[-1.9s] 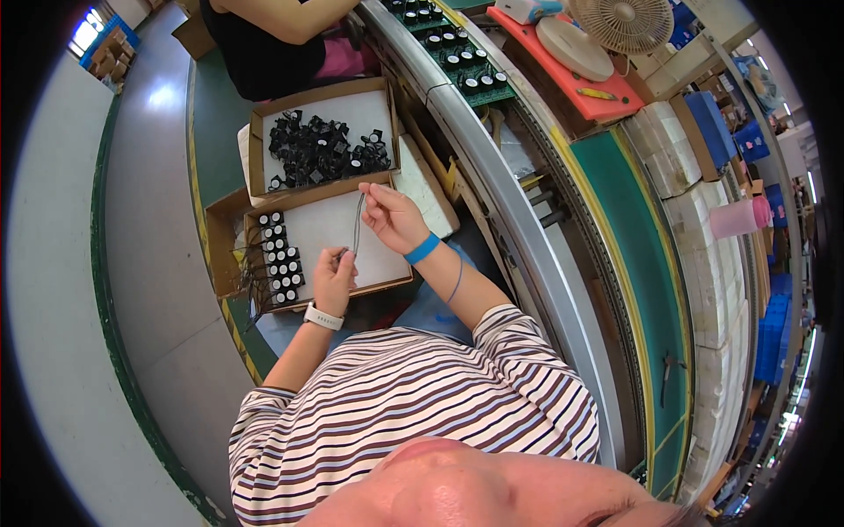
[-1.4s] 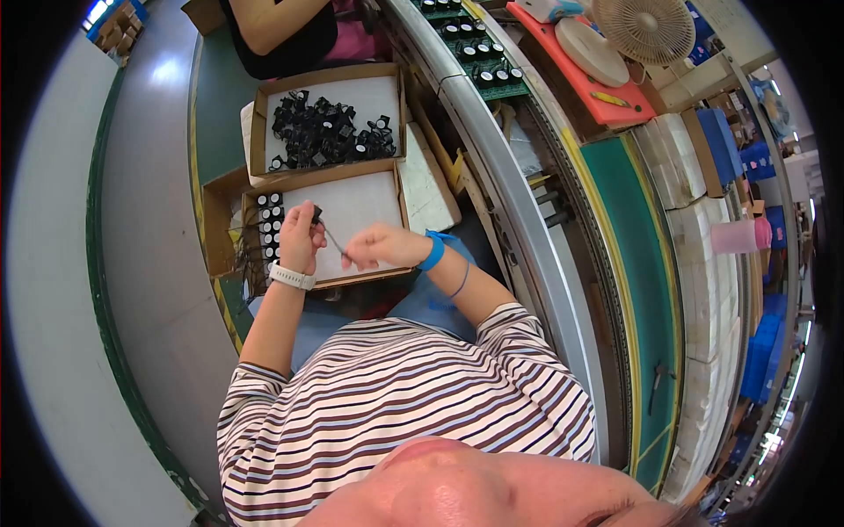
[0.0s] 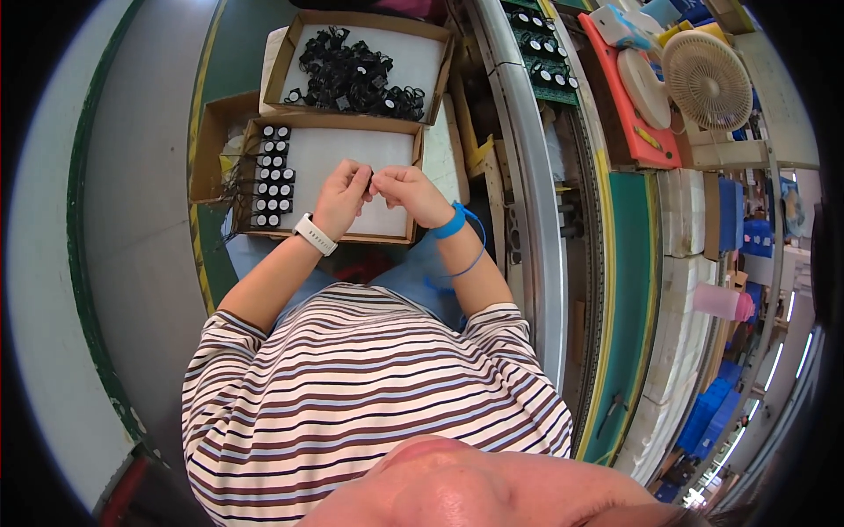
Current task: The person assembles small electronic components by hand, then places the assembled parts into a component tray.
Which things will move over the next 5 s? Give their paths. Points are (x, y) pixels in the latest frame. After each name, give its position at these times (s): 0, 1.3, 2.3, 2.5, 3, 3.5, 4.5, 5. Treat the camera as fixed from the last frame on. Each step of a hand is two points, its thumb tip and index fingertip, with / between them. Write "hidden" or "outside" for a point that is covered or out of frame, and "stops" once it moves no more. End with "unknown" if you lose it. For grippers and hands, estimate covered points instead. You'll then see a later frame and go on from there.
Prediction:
right hand: (379, 176)/(376, 191) (370, 189)/(370, 194) (374, 175)/(372, 168) (374, 172)/(372, 175) (372, 168)/(375, 163) (370, 163)/(374, 156) (366, 167)/(380, 174) (367, 160)/(375, 171)

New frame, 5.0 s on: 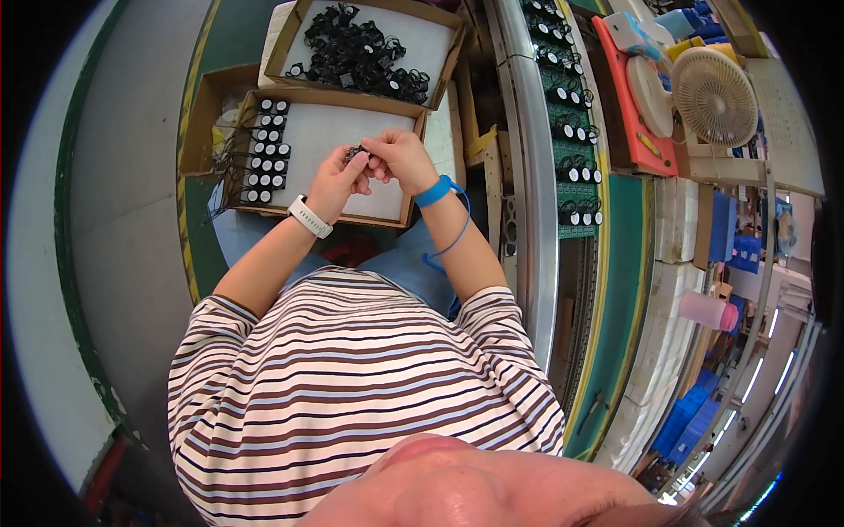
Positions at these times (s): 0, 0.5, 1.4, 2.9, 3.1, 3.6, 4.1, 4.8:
small black wired component with white top: (355, 155) (362, 136) hidden hidden hidden hidden hidden hidden
small black wired component with white top: (265, 120) (265, 120) hidden (342, 157) (337, 161) (280, 119) (350, 177) (359, 164)
left hand: (362, 153)/(366, 157) (355, 137)/(366, 145) (268, 134)/(266, 115) (330, 172)/(339, 144) (333, 174)/(336, 149) (282, 123)/(275, 112) (347, 178)/(343, 171) (349, 159)/(348, 163)
right hand: (366, 139)/(374, 152) (363, 154)/(364, 139) (392, 115)/(395, 106) (343, 170)/(338, 172) (343, 177)/(339, 184) (361, 180)/(360, 183) (398, 130)/(385, 128) (375, 140)/(371, 144)

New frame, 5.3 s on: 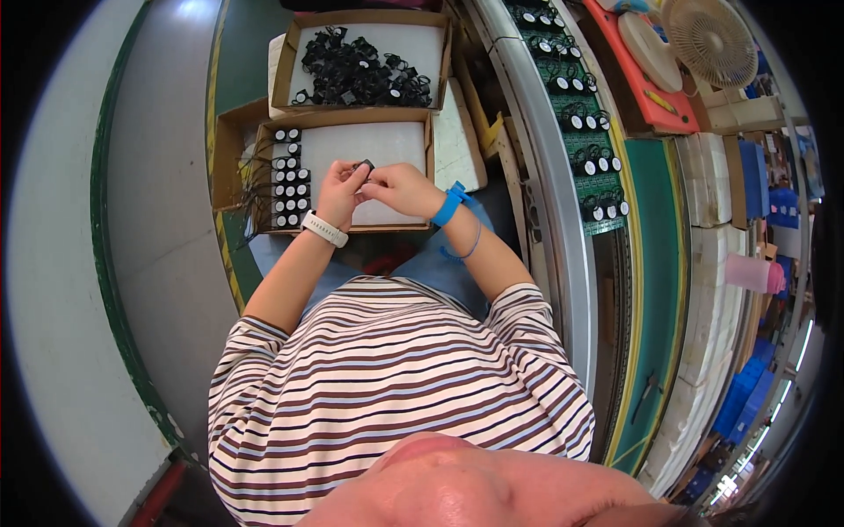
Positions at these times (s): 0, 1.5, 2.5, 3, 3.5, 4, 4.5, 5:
small black wired component with white top: (364, 169) (370, 144) (431, 62) stops
small black wired component with white top: (291, 162) (291, 162) (316, 162) (332, 163) (283, 159) (328, 179) (297, 170) (371, 213)
left hand: (361, 165)/(359, 165) (359, 147)/(363, 141) (293, 162)/(283, 152) (329, 168)/(326, 151) (283, 154)/(282, 148) (342, 174)/(344, 161) (291, 163)/(295, 161) (374, 203)/(375, 202)
right hand: (367, 189)/(373, 192) (371, 153)/(367, 138) (379, 160)/(379, 147) (343, 173)/(343, 150) (362, 191)/(355, 187) (374, 179)/(370, 174) (384, 198)/(385, 195) (409, 144)/(399, 145)

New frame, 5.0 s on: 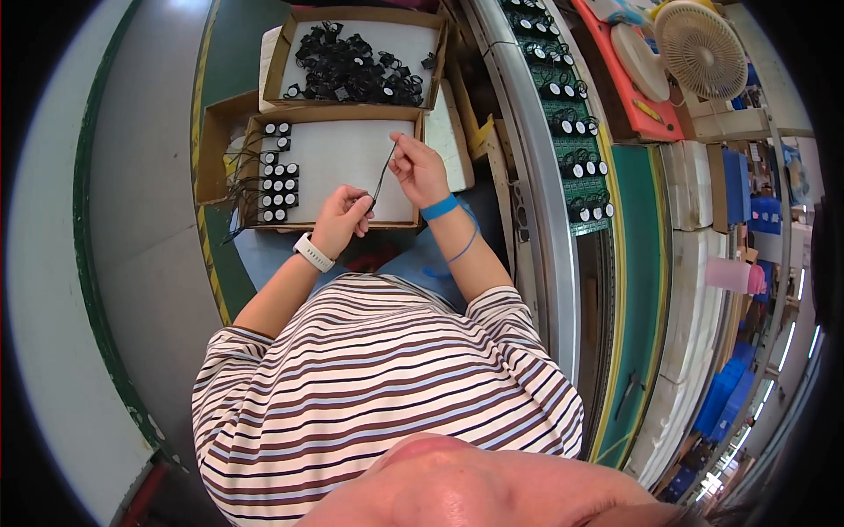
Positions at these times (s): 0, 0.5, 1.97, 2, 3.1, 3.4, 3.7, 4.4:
small black wired component with white top: (363, 207) (341, 174) (368, 185) (368, 185) (369, 120) (417, 89) (418, 70) hidden
small black wired component with white top: (270, 129) (270, 129) (270, 129) (270, 129) (270, 129) (284, 133) (299, 137) (341, 149)
left hand: (366, 197)/(366, 196) (333, 161)/(339, 170) (357, 170)/(364, 179) (358, 171)/(366, 179) (320, 132)/(317, 120) (275, 130)/(274, 125) (274, 122)/(271, 114) (342, 160)/(347, 133)
right hand: (404, 139)/(393, 140) (369, 180)/(359, 192) (368, 172)/(371, 178) (367, 172)/(371, 178) (373, 128)/(373, 113) (418, 95)/(422, 82) (415, 80)/(423, 65) (349, 153)/(340, 159)

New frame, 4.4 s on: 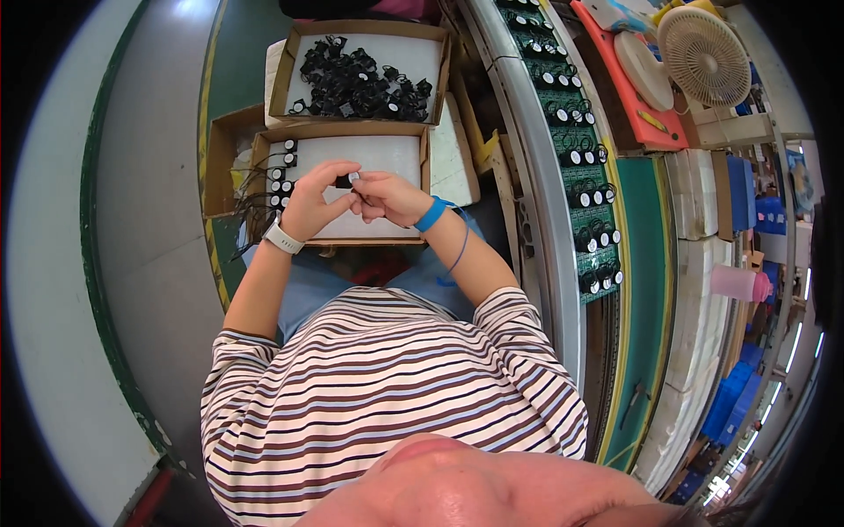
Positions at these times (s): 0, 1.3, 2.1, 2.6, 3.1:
small black wired component with white top: (348, 179) (354, 189) (351, 171) (368, 190) (369, 182)
left hand: (349, 194)/(354, 167) (352, 188)/(352, 182) (346, 165)/(346, 168) (364, 180)/(367, 181) (358, 178)/(362, 183)
right hand: (356, 186)/(347, 191) (396, 156)/(393, 156) (370, 183)/(381, 181) (372, 181)/(376, 196) (374, 177)/(376, 180)

